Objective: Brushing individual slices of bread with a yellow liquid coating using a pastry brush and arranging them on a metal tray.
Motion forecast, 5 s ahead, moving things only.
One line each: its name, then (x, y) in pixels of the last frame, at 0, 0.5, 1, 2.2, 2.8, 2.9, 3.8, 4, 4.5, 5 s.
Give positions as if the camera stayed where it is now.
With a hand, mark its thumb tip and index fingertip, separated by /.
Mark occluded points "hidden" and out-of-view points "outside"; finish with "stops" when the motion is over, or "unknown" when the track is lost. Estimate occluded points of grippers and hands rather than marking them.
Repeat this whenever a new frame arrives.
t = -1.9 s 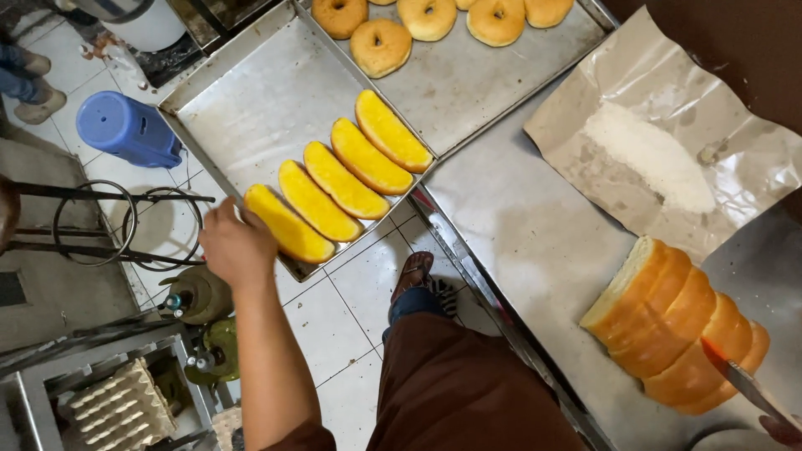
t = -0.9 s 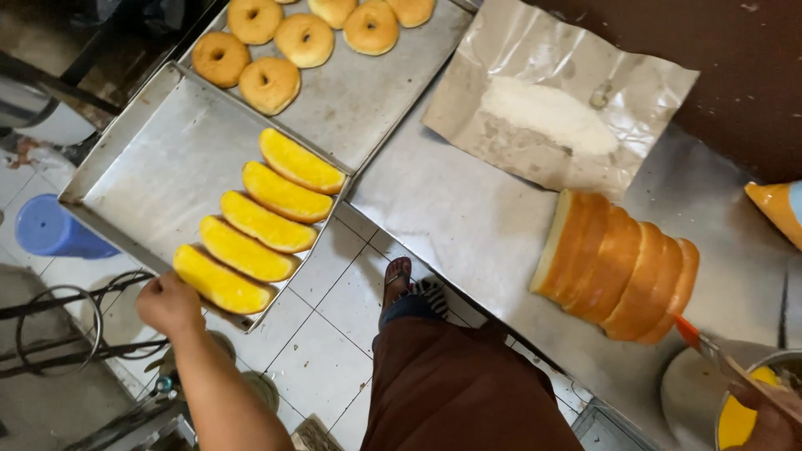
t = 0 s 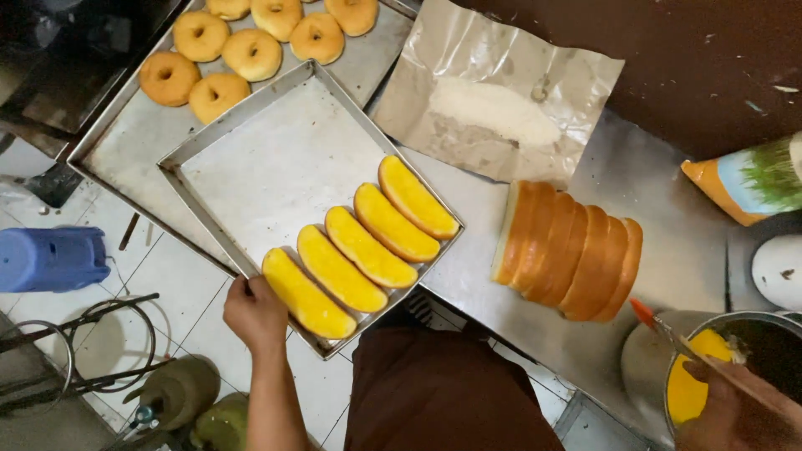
square metal tray: (311, 207) (350, 185) stops
pastry brush with orange bristles: (695, 355) outside outside outside (787, 391) (758, 384) (761, 447) outside outside outside
bread slice: (510, 233) (510, 233) (506, 218) (616, 339) (638, 355) (634, 346) (653, 340) (642, 335) (652, 313) (673, 322)
left hand: (249, 285)/(260, 302) (326, 243)/(304, 222) (553, 226)/(518, 188) (678, 375)/(692, 314) (720, 412)/(734, 346) (711, 396)/(725, 343) (731, 350)/(746, 322) (729, 347)/(738, 318) (720, 315)/(728, 295) (746, 332)/(762, 307)
right hand: (718, 362)/(687, 368) outside/(801, 444) outside outside (798, 402)/(792, 394) (740, 382)/(776, 387) outside outside outside outside

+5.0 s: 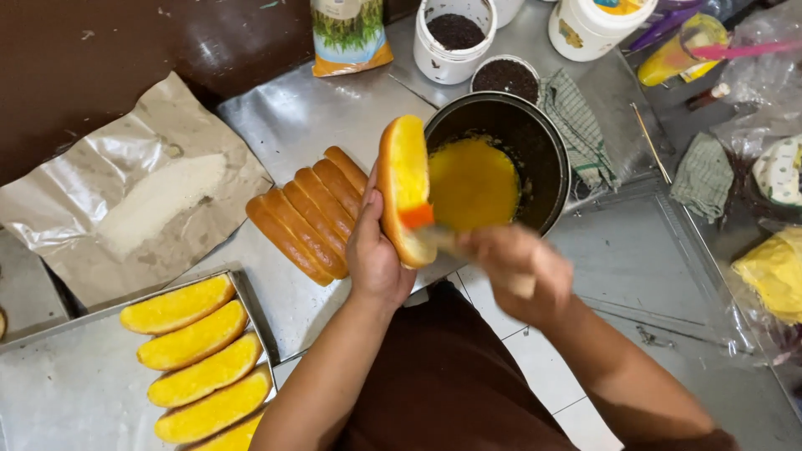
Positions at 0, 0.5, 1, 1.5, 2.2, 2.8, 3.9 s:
pastry brush with orange bristles: (461, 248) (489, 170) (489, 156) (498, 134) (493, 171) (481, 198) (551, 203)
bread slice: (406, 190) (396, 196) (417, 199) (426, 221) (295, 191) (379, 154) (124, 185)
left hand: (375, 193)/(378, 156) (361, 201)/(370, 166) (383, 196)/(392, 161) (386, 218)/(403, 183) (260, 210)/(296, 173) (348, 176)/(374, 152) (127, 218)/(107, 185)
right hand: (483, 258)/(504, 244) (496, 168)/(502, 163) (508, 150)/(512, 150) (520, 135)/(532, 130) (491, 170)/(498, 164) (501, 195)/(509, 189) (587, 210)/(573, 217)

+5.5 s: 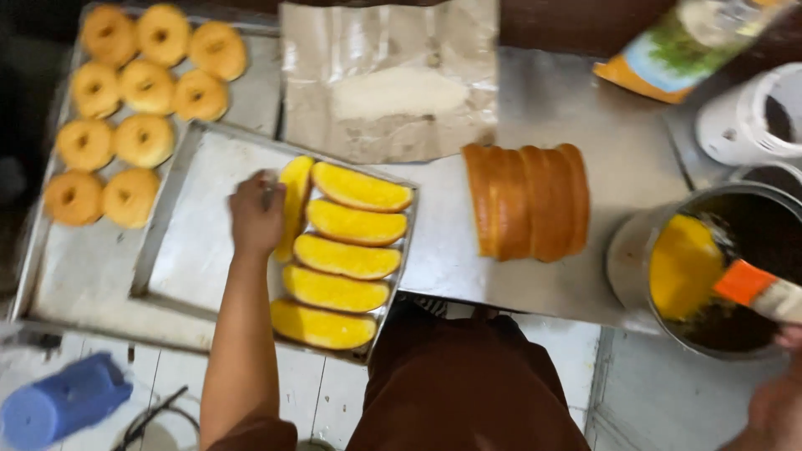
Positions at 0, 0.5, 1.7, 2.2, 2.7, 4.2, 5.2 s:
pastry brush with orange bristles: (771, 294) (740, 264) outside (787, 280) (753, 324) (790, 274) (734, 373)
bread slice: (477, 202) (482, 198) (669, 291) (650, 263) (670, 273) (670, 238) (686, 225)
left hand: (284, 183)/(267, 172) (499, 205)/(470, 183) (670, 306)/(670, 247) (642, 307)/(646, 228) (655, 271)/(674, 231) (654, 227)/(664, 209) (670, 217)/(677, 191)
right hand: (798, 335)/(799, 324) (745, 271)/(745, 267) outside outside (759, 359)/(789, 348) outside (735, 388)/(739, 395)

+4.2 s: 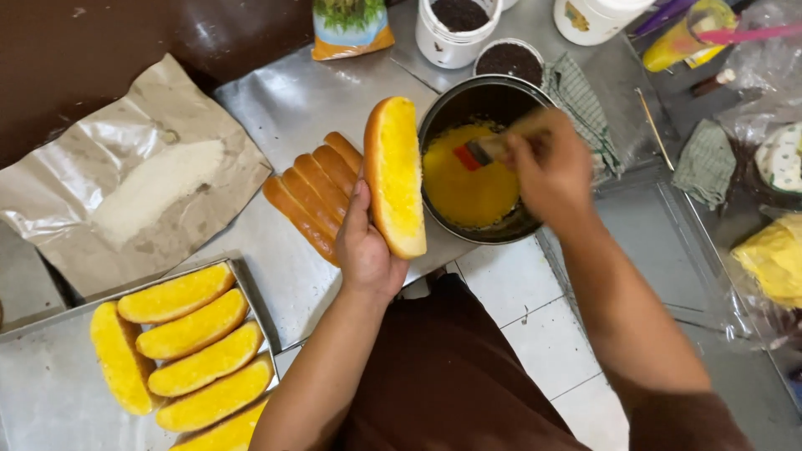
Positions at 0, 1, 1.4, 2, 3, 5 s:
pastry brush with orange bristles: (499, 143) (477, 263) (499, 144) (496, 161) (519, 254) (523, 206)
bread slice: (395, 178) (395, 160) (399, 186) (415, 182) (96, 196) (44, 356)
left hand: (359, 185)/(371, 159) (360, 171)/(366, 140) (360, 195)/(378, 173) (378, 192)/(400, 175) (96, 209)/(67, 174) (58, 340)/(30, 338)
right hand: (513, 135)/(518, 136) (485, 273)/(488, 279) (508, 135)/(517, 126) (518, 157)/(520, 155) (520, 254)/(522, 253) (566, 212)/(548, 224)

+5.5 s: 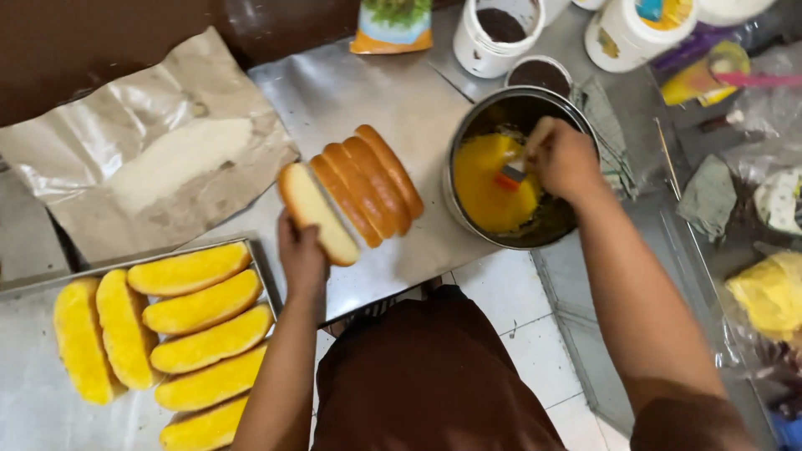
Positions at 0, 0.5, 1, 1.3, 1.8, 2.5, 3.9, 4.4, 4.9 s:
pastry brush with orange bristles: (524, 158) (536, 166) (566, 150) (529, 163) (536, 176) (533, 150) (521, 165) (561, 144) (558, 126)
bread slice: (318, 214) (402, 217) (485, 222) (463, 209) (466, 195) (443, 180) (452, 159) (474, 166) (477, 192)
left hand: (318, 228)/(293, 205) (401, 234)/(382, 193) (482, 235)/(468, 178) (448, 233)/(443, 181) (467, 252)/(445, 168) (407, 182)/(420, 162) (412, 162)/(426, 143) (437, 166)/(444, 140) (436, 184)/(449, 156)
right hand: (531, 162)/(531, 157) (550, 159)/(552, 159) (586, 148)/(590, 150) (536, 159)/(543, 152) (562, 164)/(565, 163) (541, 148)/(543, 149) (532, 161)/(536, 155) (570, 154)/(581, 152) (578, 127)/(588, 134)

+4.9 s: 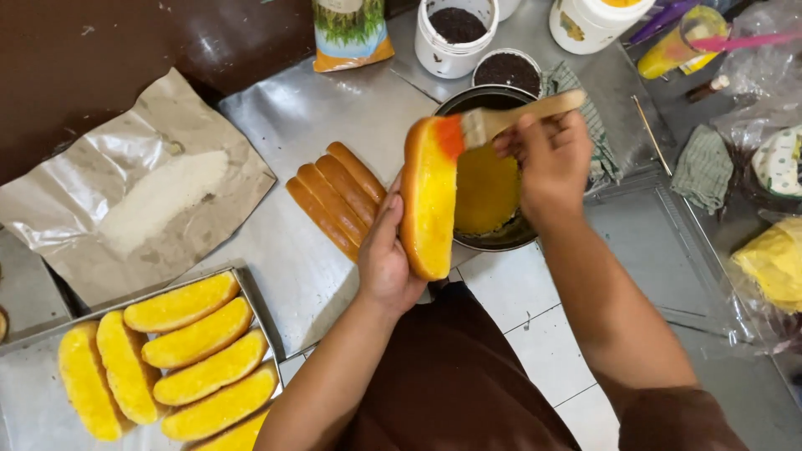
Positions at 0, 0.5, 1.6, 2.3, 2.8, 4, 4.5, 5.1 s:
pastry brush with orange bristles: (508, 120) (548, 174) (584, 201) hidden hidden (485, 155) (485, 156) (544, 134)
bread slice: (429, 198) (204, 211) (14, 216) outside (2, 410) (43, 389) stops
bread slice: (321, 219) (321, 219) (321, 219) (321, 219) (321, 219) (319, 215) (315, 221) (419, 203)
left hand: (388, 194)/(402, 163) (206, 225)/(222, 187) (48, 220)/(30, 196) outside (8, 382)/(1, 378) (313, 226)/(295, 215) (300, 231)/(287, 225) (418, 208)/(395, 167)
right hand: (528, 119)/(539, 124) (569, 173)/(574, 174) (636, 217)/(615, 210) unknown

